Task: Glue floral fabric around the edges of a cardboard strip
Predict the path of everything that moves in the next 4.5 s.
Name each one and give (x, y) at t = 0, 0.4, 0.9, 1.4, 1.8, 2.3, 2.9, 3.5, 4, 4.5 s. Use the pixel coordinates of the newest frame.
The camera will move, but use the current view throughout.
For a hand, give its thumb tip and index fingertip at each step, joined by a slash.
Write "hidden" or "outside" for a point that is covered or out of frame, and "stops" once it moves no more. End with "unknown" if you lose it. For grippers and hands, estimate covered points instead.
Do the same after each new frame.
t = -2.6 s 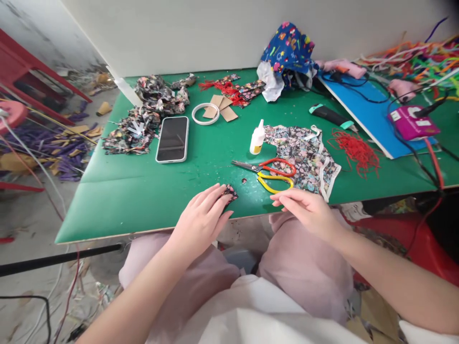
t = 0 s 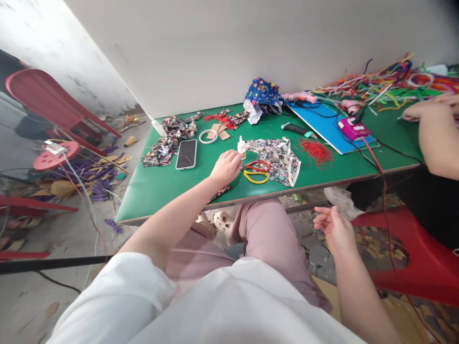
left hand: (242, 163)/(244, 158) (252, 174)/(252, 171) (253, 181)/(258, 170) (255, 182)/(261, 166) (254, 183)/(261, 166) (254, 183)/(262, 167) (253, 183)/(262, 167) (236, 171)/(240, 160) (215, 206)/(217, 189) (211, 202)/(217, 189)
right hand: (334, 206)/(318, 209) (328, 212)/(312, 215) (318, 210)/(305, 216) (304, 211)/(294, 217) (305, 210)/(295, 215) (301, 209)/(293, 215) (298, 208)/(288, 210) (272, 216)/(272, 204) (267, 219)/(266, 210) (269, 218)/(267, 210)

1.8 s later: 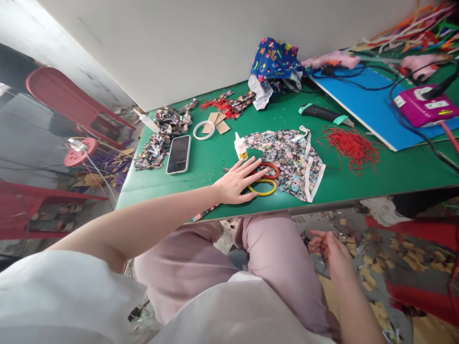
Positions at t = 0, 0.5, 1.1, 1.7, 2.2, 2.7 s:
left hand: (256, 194)/(267, 171) (257, 194)/(268, 172) (255, 194)/(268, 173) (231, 182)/(237, 165) (206, 224)/(209, 202) (201, 220)/(209, 202)
right hand: (326, 231)/(312, 233) (321, 230)/(309, 232) (317, 233)/(303, 229) (279, 240)/(281, 224) (274, 239)/(272, 228) (276, 238)/(273, 228)

